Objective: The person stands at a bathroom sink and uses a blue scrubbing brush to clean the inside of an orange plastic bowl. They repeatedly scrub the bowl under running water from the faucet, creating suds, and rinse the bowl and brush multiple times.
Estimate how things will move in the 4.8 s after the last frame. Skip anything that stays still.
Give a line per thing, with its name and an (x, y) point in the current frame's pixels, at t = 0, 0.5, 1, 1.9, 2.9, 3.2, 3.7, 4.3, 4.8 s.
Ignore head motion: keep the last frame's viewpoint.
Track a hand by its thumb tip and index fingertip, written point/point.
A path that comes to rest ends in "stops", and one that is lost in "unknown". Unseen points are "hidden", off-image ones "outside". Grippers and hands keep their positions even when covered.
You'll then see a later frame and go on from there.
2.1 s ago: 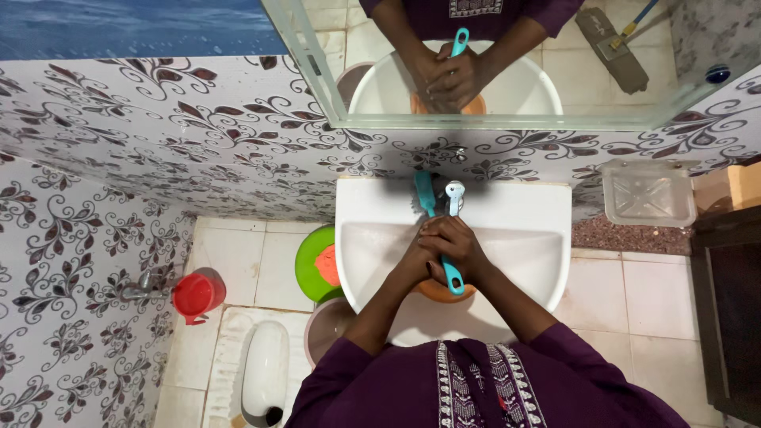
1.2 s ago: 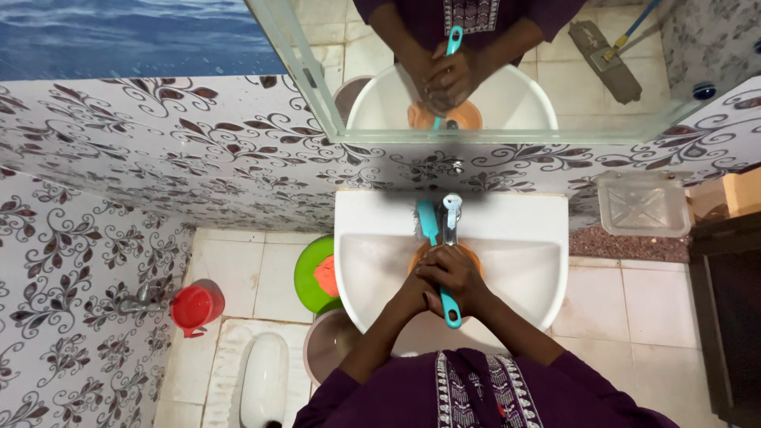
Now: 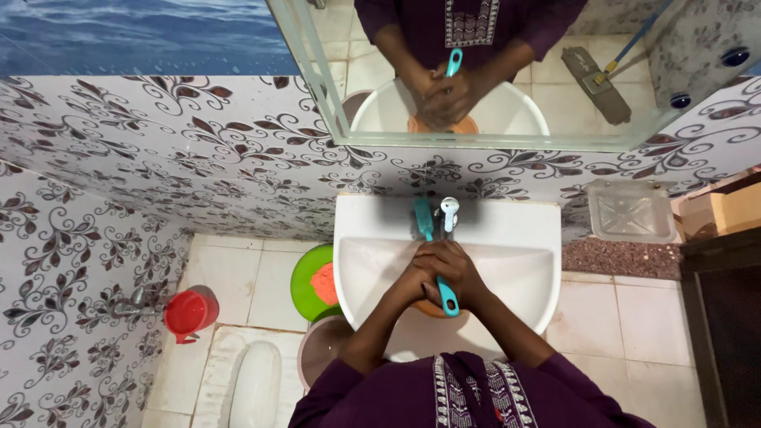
turquoise scrubbing brush: (435, 256) (427, 242) (442, 273) (435, 248) (438, 261) (438, 271) (440, 275) (435, 254) (438, 253)
left hand: (446, 280)/(450, 267) (446, 279)/(448, 258) (459, 298)/(459, 269) (449, 274)/(449, 253) (455, 288)/(455, 259) (455, 295)/(455, 273) (455, 304)/(459, 276) (450, 279)/(450, 258) (454, 279)/(454, 258)
right hand: (425, 285)/(419, 262) (419, 273)/(413, 250) (428, 302)/(423, 278) (420, 278)/(420, 256) (423, 290)/(420, 267) (425, 300)/(420, 275) (428, 302)/(423, 278) (424, 278)/(418, 258) (427, 279)/(424, 257)

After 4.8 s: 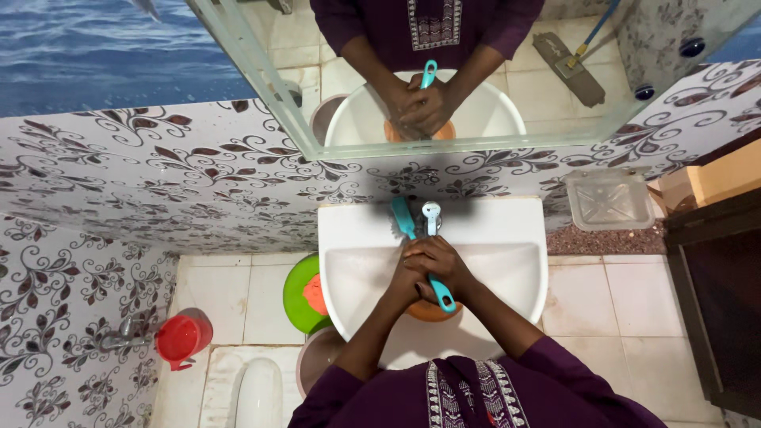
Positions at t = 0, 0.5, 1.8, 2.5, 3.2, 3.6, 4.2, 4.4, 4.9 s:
turquoise scrubbing brush: (422, 254) (436, 305) (440, 306) (445, 297) (446, 294) (447, 298) (427, 261) (424, 261) (427, 253)
left hand: (442, 277)/(439, 257) (456, 331)/(457, 312) (452, 335)/(440, 297) (454, 328)/(445, 290) (453, 324)/(443, 287) (457, 321)/(452, 288) (453, 278)/(448, 252) (451, 273)/(445, 257) (455, 279)/(456, 257)
right hand: (414, 285)/(409, 263) (430, 345)/(423, 318) (443, 322)/(445, 308) (453, 310)/(454, 298) (449, 304)/(451, 294) (453, 305)/(455, 296) (438, 295)/(444, 268) (434, 288)/(441, 265) (419, 298)/(408, 257)

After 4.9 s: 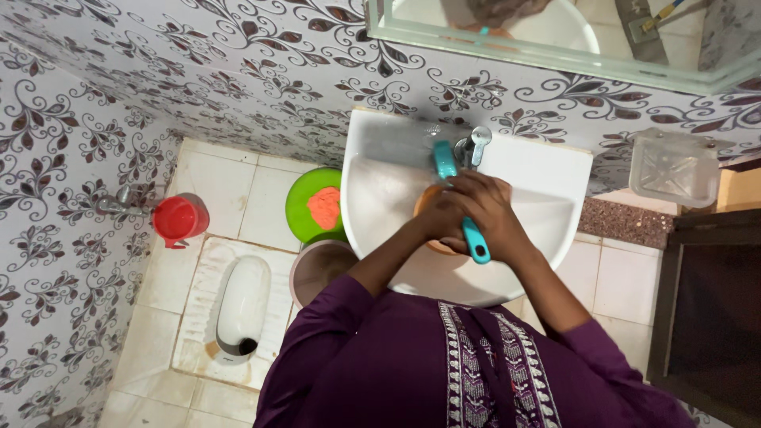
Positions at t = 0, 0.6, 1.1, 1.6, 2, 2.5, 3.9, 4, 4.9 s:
turquoise scrubbing brush: (460, 200) (449, 205) (444, 181) (443, 176) (446, 214) (444, 192) (452, 211) (451, 215) (452, 185)
left hand: (477, 235)/(484, 212) (462, 236)/(465, 226) (462, 208)/(465, 194) (459, 208)/(460, 194) (470, 233)/(469, 218) (462, 220)/(464, 201) (474, 238)/(474, 226) (475, 240)/(475, 227) (466, 212)/(470, 194)
right hand: (444, 242)/(447, 196) (428, 235)/(434, 203) (429, 213)/(431, 182) (429, 206)/(431, 174) (431, 242)/(432, 212) (432, 219)/(431, 192) (434, 238)/(436, 206) (435, 243)/(437, 211) (434, 209)/(437, 179)

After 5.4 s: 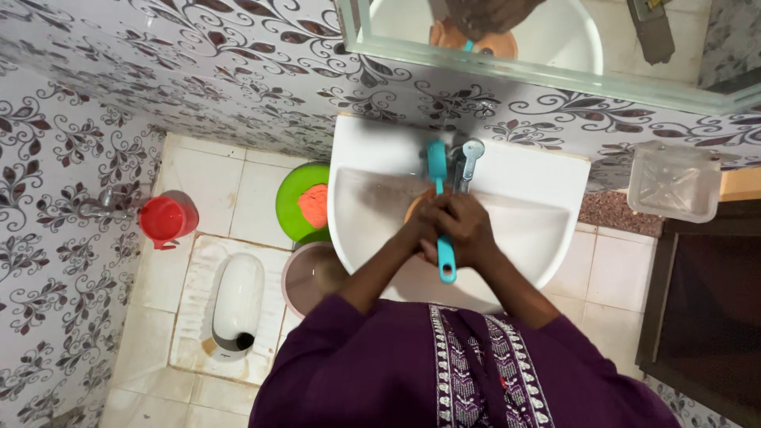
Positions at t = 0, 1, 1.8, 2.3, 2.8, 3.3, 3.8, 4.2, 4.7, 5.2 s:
turquoise scrubbing brush: (441, 212) (429, 207) (405, 213) (382, 180) (427, 208) (366, 185) (405, 209) (389, 199) (441, 228) (435, 229)
left hand: (464, 227)/(466, 200) (451, 231)/(447, 220) (430, 233)/(432, 209) (411, 208)/(414, 191) (446, 234)/(452, 216) (401, 217)/(400, 205) (424, 245)/(428, 233) (414, 231)/(421, 212) (455, 262)/(455, 251) (453, 264)/(454, 250)
right hand: (421, 245)/(424, 213) (412, 241)/(414, 212) (389, 244)/(389, 217) (371, 215)/(370, 188) (400, 237)/(406, 212) (349, 225)/(352, 200) (377, 242)/(386, 219) (377, 229)/(379, 206) (417, 255)/(425, 230) (415, 262)/(419, 237)

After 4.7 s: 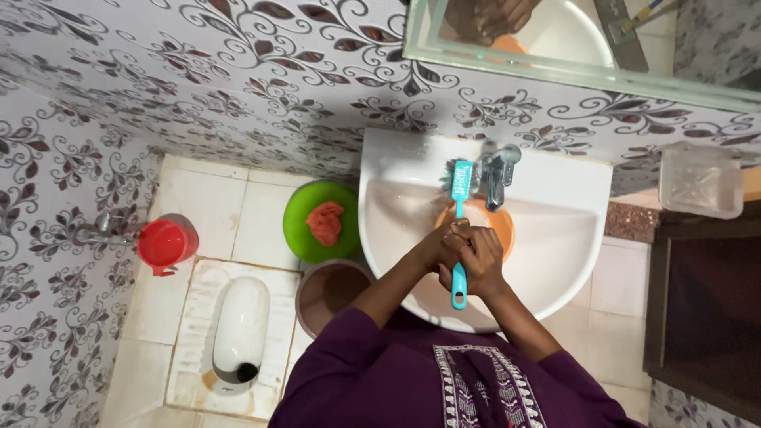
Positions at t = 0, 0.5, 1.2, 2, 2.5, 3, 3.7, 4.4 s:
turquoise scrubbing brush: (460, 234) (456, 236) (457, 240) (458, 235) (459, 215) (463, 205) (467, 205) (466, 215)
left hand: (473, 269)/(473, 258) (472, 270)/(473, 256) (473, 275)/(469, 263) (471, 268)/(473, 259) (469, 249)/(469, 234) (474, 239)/(470, 229) (479, 241)/(475, 232) (477, 251)/(475, 240)
right hand: (441, 261)/(449, 235) (439, 268)/(444, 242) (441, 273)/(447, 247) (442, 263)/(449, 235) (442, 240)/(451, 215) (450, 233)/(459, 206) (452, 233)/(463, 206) (450, 244)/(458, 213)

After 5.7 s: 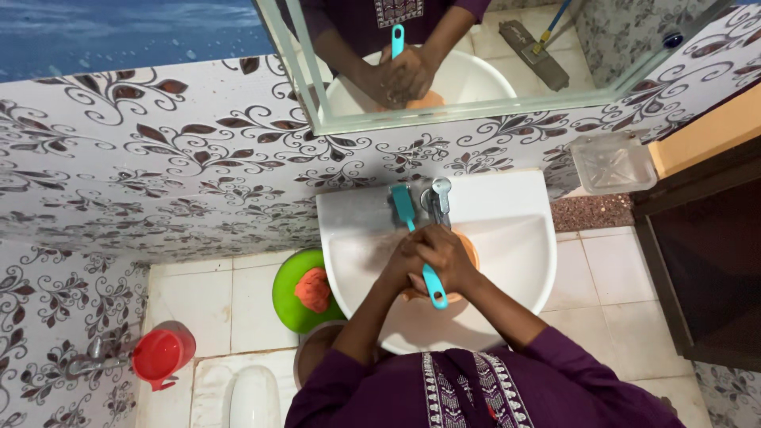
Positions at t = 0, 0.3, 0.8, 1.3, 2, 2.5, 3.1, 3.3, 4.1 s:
turquoise scrubbing brush: (420, 246) (421, 259) (422, 244) (428, 247) (420, 240) (424, 270) (425, 266) (422, 255) (414, 233)
left hand: (443, 268)/(440, 252) (446, 275)/(444, 258) (446, 267)/(443, 253) (451, 266)/(448, 250) (443, 257)/(439, 244) (448, 290)/(448, 275) (446, 285)/(449, 267) (440, 274)/(444, 259) (435, 261)/(440, 245)
right hand: (411, 277)/(407, 247) (410, 288)/(410, 258) (412, 275)/(411, 244) (415, 276)/(416, 248) (410, 268)/(409, 239) (410, 299)/(410, 269) (410, 297)/(407, 268) (407, 285)/(405, 256) (401, 264)/(400, 235)

